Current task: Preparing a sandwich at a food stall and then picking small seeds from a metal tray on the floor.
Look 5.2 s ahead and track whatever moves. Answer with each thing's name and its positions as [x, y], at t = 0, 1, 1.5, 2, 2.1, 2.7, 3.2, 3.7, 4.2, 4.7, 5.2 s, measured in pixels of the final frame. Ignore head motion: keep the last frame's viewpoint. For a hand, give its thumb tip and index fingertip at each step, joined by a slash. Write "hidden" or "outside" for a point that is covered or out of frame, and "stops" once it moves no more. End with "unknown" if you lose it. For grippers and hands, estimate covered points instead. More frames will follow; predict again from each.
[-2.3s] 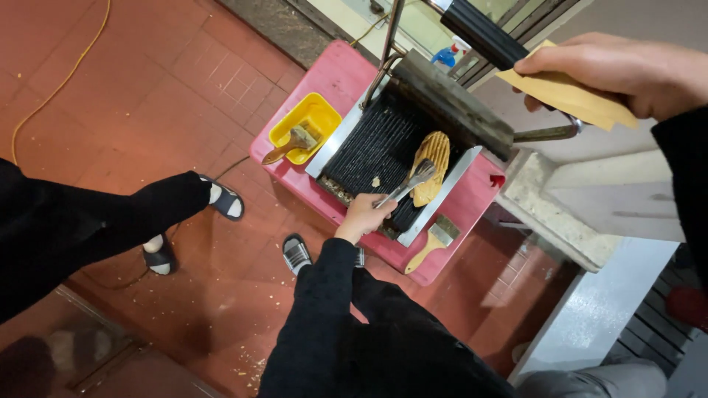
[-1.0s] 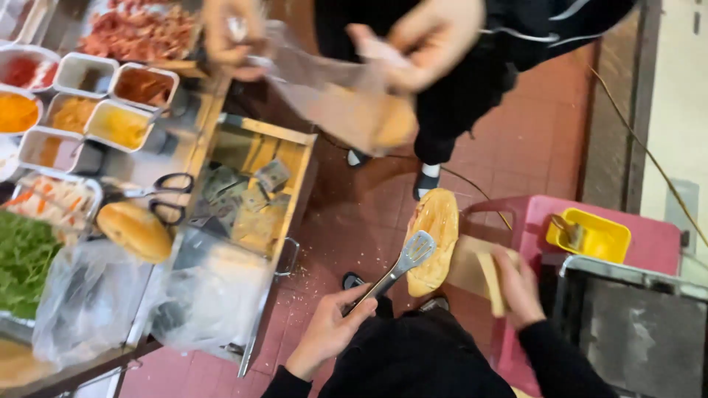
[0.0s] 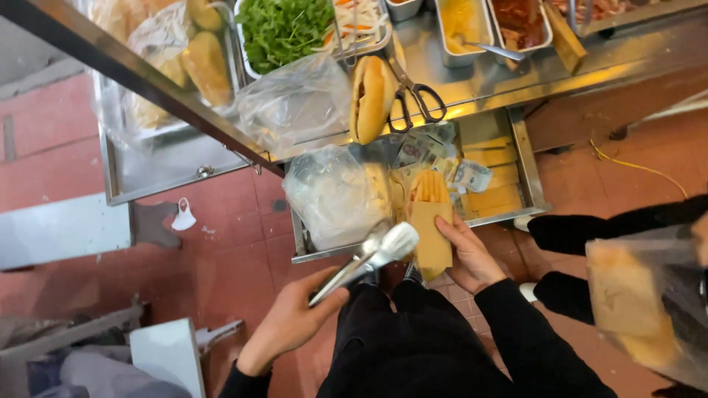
slotted metal tongs: [365, 263] [306, 255] [357, 268] [365, 127] [380, 90] [378, 77] [400, 86] [449, 77] [451, 76] [524, 162] [594, 331]
toasted sandwich with grill marks: [430, 210] [339, 203] [402, 248] [562, 295] [591, 299] [626, 241] [645, 230] hidden hidden hidden hidden
brown paper sleeve: [431, 237] [342, 206] [402, 257] [556, 305] [581, 307] [624, 247] [643, 236] hidden hidden hidden hidden
filled golden baguette: [372, 98] [372, 98] [372, 98] [372, 98] [372, 98] [371, 91] [403, 113] [449, 104] [534, 63] [597, 136] [672, 361]
clear plastic bag: [335, 197] [351, 201] [386, 256] [567, 286] [604, 294] [632, 238] [656, 227] hidden hidden hidden hidden
left hand: [346, 291]/[342, 266] [304, 248]/[313, 269] [346, 276]/[354, 265] [365, 171]/[341, 160] [379, 134]/[342, 131] [377, 121]/[346, 112] [410, 136]/[373, 123] [456, 123]/[415, 116] [432, 107]/[423, 96] [491, 167]/[484, 152] [568, 316]/[559, 296]
right hand: [439, 220]/[428, 205] [379, 231]/[376, 237] [425, 232]/[434, 216] [602, 284]/[580, 236] [610, 274]/[608, 243] [646, 224]/[604, 196] [619, 195]/[604, 178] [478, 95]/[445, 100] [583, 38]/[525, 45] [627, 131]/[604, 128] outside/[677, 341]

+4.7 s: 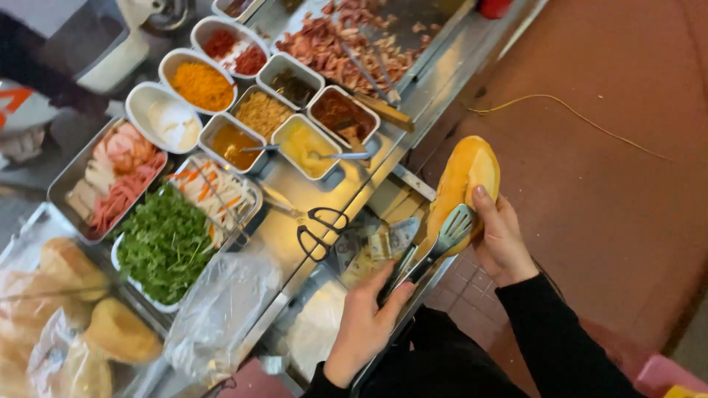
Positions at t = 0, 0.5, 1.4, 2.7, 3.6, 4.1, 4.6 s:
slotted metal tongs: [429, 253] [570, 345] outside outside outside [654, 376] [556, 302]
filled golden baguette: [462, 195] [667, 338] outside hidden hidden hidden hidden
left hand: [409, 284]/[396, 258] [557, 366]/[539, 332] outside outside outside [657, 385]/[635, 389] [571, 352]/[547, 321]
right hand: [478, 188]/[463, 179] [683, 329]/[639, 307] outside outside outside outside outside/[704, 357]

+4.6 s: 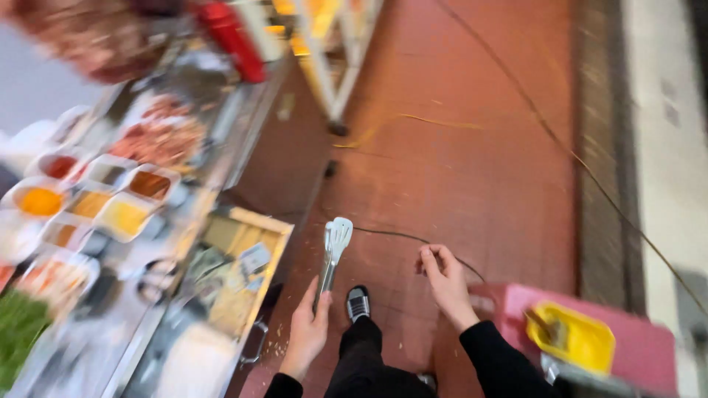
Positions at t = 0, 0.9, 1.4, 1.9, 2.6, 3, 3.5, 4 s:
slotted metal tongs: [331, 261] [183, 120] [180, 118] [185, 125] stops
clear plastic bag: hidden hidden hidden [190, 367] [190, 367] [191, 374] [149, 283] [225, 241]
left hand: [326, 292]/[319, 277] [200, 135]/[168, 126] [206, 120]/[178, 119] [251, 98]/[225, 98] [194, 374]/[182, 373] [201, 375]/[182, 384] [154, 306]/[172, 310] [217, 256]/[219, 258]
right hand: [428, 252]/[423, 255] [299, 134]/[298, 144] [276, 103]/[278, 113] [215, 100]/[211, 134] [207, 174]/[216, 196] [198, 200]/[208, 221] [211, 203]/[217, 222] [264, 174]/[263, 191]

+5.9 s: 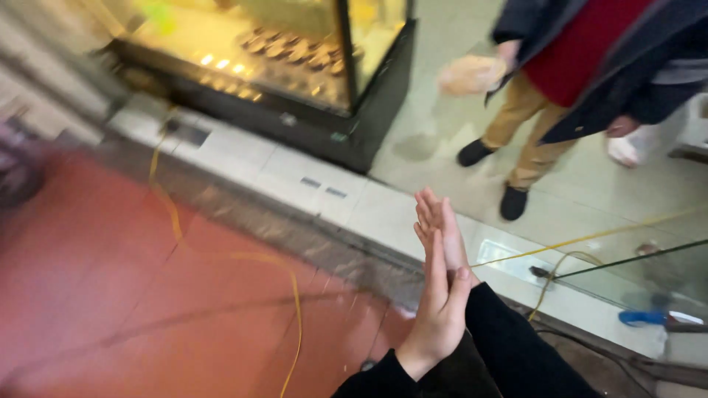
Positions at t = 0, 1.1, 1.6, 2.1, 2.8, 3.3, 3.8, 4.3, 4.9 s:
left hand: [471, 267]/[437, 223] outside outside outside outside outside outside outside outside
right hand: [445, 200]/[426, 189] outside outside outside outside outside outside outside outside

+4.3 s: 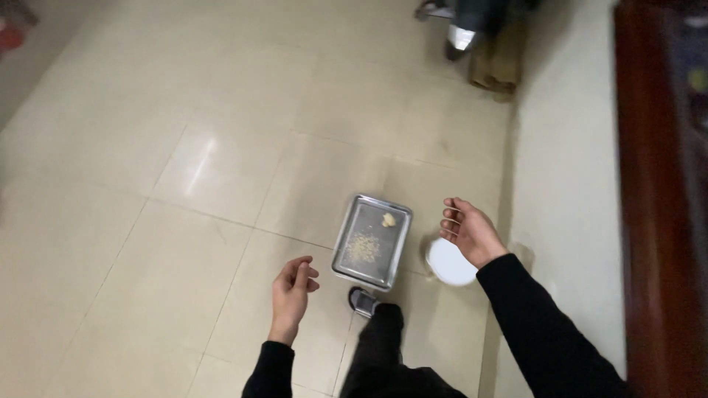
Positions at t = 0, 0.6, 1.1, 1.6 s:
left hand: [304, 265]/[312, 261] [267, 256]/[275, 252] [218, 238]/[242, 254] [281, 217]/[277, 211]
right hand: [453, 201]/[448, 206] [365, 146]/[359, 153] [328, 100]/[327, 105] [324, 92]/[322, 98]

